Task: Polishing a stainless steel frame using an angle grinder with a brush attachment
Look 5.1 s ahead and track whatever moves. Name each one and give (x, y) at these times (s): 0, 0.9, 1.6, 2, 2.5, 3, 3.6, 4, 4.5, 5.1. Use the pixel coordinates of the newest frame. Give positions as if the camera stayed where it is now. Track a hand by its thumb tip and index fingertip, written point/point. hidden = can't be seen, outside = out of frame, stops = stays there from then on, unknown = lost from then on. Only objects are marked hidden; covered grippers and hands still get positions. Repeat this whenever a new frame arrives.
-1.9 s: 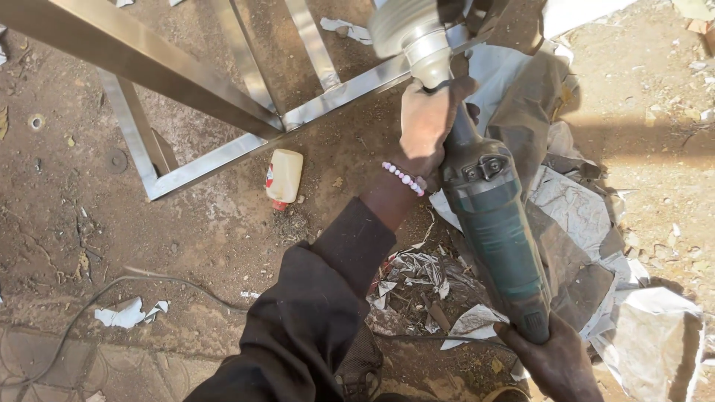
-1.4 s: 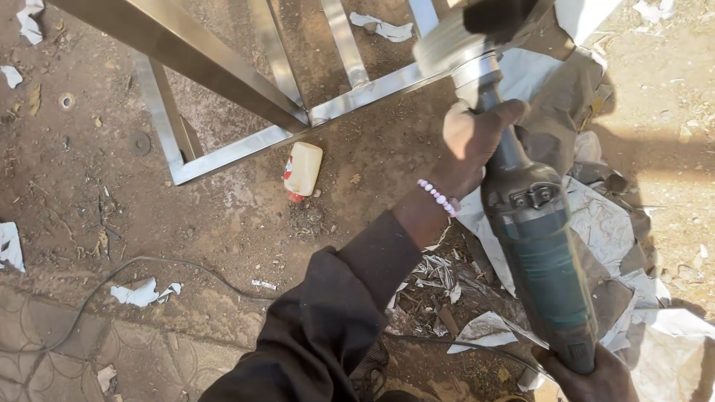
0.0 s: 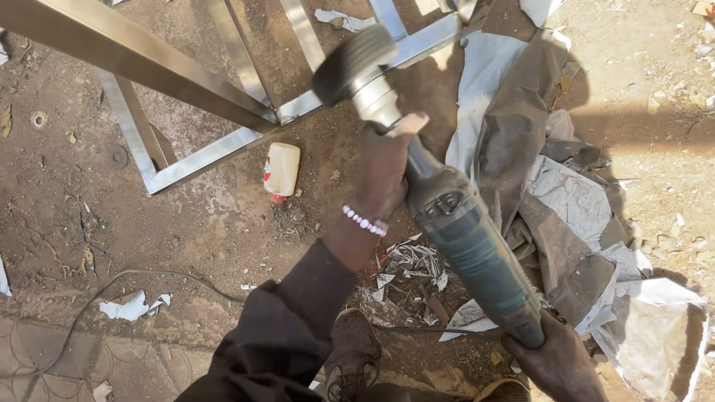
teal grinder with black polishing wheel: (444, 207) (496, 180) (452, 177) (444, 160) (437, 162) (438, 184) (436, 203) (405, 220) (483, 186) (412, 217)
left hand: (427, 117)/(409, 117) (481, 89)/(468, 95) (374, 124)/(367, 124) (361, 112)/(349, 112) (363, 109)/(346, 112) (376, 120)/(362, 116) (407, 123)/(391, 105) (364, 145)/(352, 143) (463, 102)/(453, 92) (387, 136)/(371, 132)
right hand: (504, 339)/(517, 333) (525, 325)/(544, 328) (564, 256)/(567, 220) (558, 228)/(556, 195) (544, 229)/(543, 205) (534, 264)/(545, 242) (501, 334)/(515, 323) (486, 335)/(493, 328) (509, 331)/(524, 327) (482, 343)/(495, 336)

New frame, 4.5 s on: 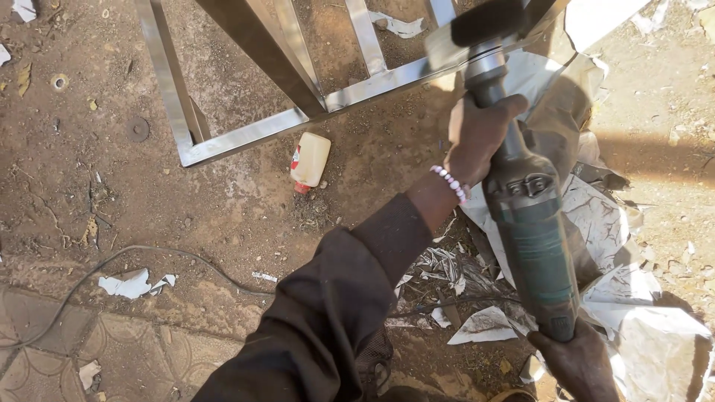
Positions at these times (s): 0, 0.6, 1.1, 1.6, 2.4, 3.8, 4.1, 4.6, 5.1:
teal grinder with black polishing wheel: (523, 190) (450, 214) (521, 186) (457, 211) (528, 184) (415, 255) (424, 259) (427, 254) (421, 253)
left hand: (523, 105)/(508, 96) (444, 129)/(425, 125) (521, 98)/(509, 101) (452, 127)/(439, 122) (536, 100)/(519, 89) (365, 139)/(364, 144) (392, 143)/(394, 151) (386, 158)/(379, 158) (382, 159)/(377, 162)
right hand: (531, 336)/(543, 333) (504, 345)/(515, 340) (527, 330)/(539, 327) (502, 345)/(508, 336) (528, 335)/(536, 326) (373, 173)/(377, 175) (390, 180)/(389, 181) (444, 49)/(451, 29) (450, 49)/(458, 35)

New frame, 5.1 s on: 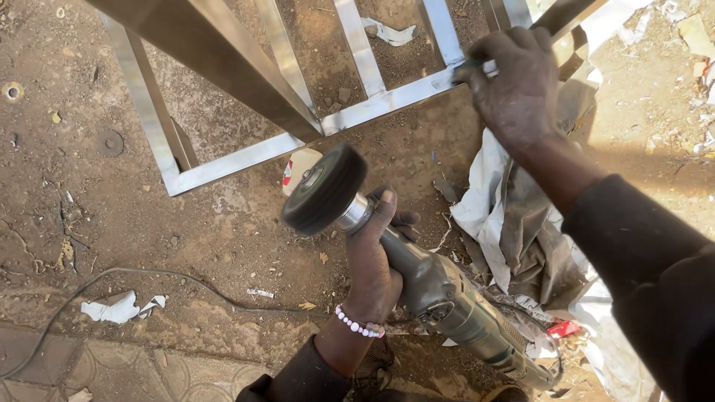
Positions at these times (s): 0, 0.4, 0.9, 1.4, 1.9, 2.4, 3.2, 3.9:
teal grinder with black polishing wheel: (436, 290) (438, 285) (429, 283) (429, 288) (427, 293) (441, 305) (490, 271) (466, 229)
small green polishing compound piece: (474, 68) (469, 68) (470, 65) (470, 62) (471, 59) (466, 90) hidden hidden
left hand: (393, 196)/(386, 196) (401, 192)/(395, 200) (386, 192)/(380, 204) (388, 198)/(382, 210) (385, 202)/(379, 213) (394, 210)/(382, 200) (443, 143)/(434, 176) (458, 155)/(440, 157)
right hand: (456, 76)/(464, 63) (439, 76)/(453, 72) (374, 105)/(385, 104) (403, 113)/(402, 88) (471, 61)/(476, 73) (443, 119)/(438, 116) unknown

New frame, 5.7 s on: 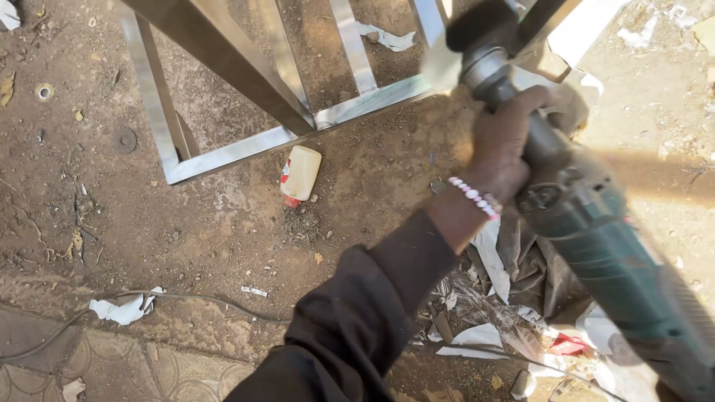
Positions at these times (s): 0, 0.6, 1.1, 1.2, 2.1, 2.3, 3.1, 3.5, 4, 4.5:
teal grinder with black polishing wheel: (564, 195) (492, 220) (448, 217) (431, 218) (458, 235) (429, 245) (459, 219) (536, 210) (470, 220) (535, 208)
left hand: (556, 101)/(540, 94) (467, 143)/(469, 128) (443, 136)/(430, 137) (422, 142)/(409, 147) (461, 152)/(442, 149) (418, 164)/(399, 162) (441, 143)/(416, 131) (534, 129)/(492, 95) (460, 130)/(438, 128) (536, 122)/(520, 115)

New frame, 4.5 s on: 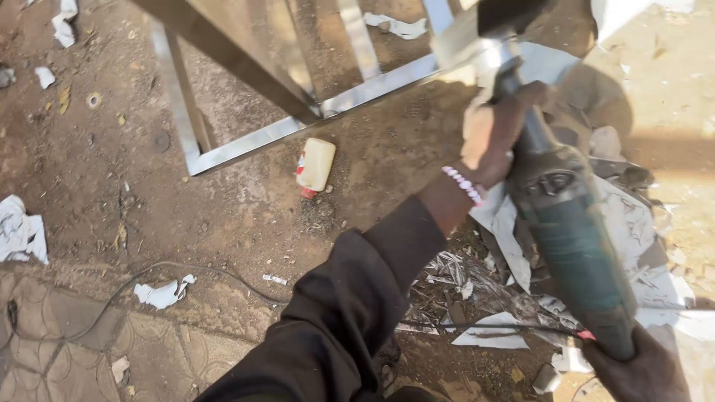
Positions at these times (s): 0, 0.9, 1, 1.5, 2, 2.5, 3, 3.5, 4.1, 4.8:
teal grinder with black polishing wheel: (553, 188) (499, 186) (504, 173) (519, 169) (476, 202) (473, 210) (520, 187) (466, 207) (479, 205) (526, 176)
left hand: (546, 93)/(531, 89) (494, 97)/(479, 92) (510, 85)/(492, 80) (525, 85)/(518, 88) (435, 112)/(455, 108) (461, 126)/(444, 129) (517, 101)/(500, 101) (424, 135)/(409, 134) (434, 134)/(419, 130) (518, 90)/(508, 85)
right hand: (581, 343)/(605, 343) (545, 345)/(558, 339) (550, 341)/(560, 336) (555, 344)/(570, 343) (546, 369)/(550, 353) (539, 364)/(552, 358) (562, 355)/(576, 344) (574, 323)/(584, 292) (577, 306)/(586, 273) (586, 330)/(603, 312)

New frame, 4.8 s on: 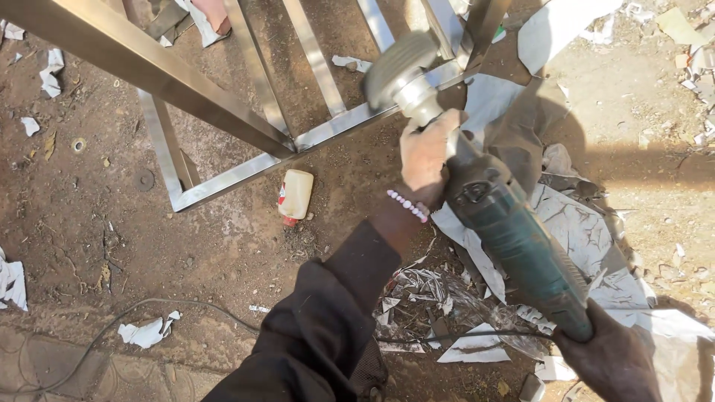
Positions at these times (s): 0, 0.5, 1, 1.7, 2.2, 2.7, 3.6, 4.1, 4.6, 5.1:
teal grinder with black polishing wheel: (484, 192) (449, 230) (419, 190) (477, 172) (451, 220) (482, 209) (419, 245) (450, 222) (404, 221) (486, 208)
left hand: (465, 117)/(457, 114) (419, 154)/(403, 149) (390, 124)/(386, 124) (453, 104)/(444, 99) (424, 147)/(419, 144) (469, 139)/(459, 135) (414, 163)/(393, 151) (443, 138)/(426, 135) (390, 144)/(371, 139) (489, 122)/(476, 121)
right hand: (555, 334)/(570, 315) (549, 363)/(550, 328) (522, 328)/(526, 305) (539, 333)/(551, 315) (520, 371)/(528, 350) unknown

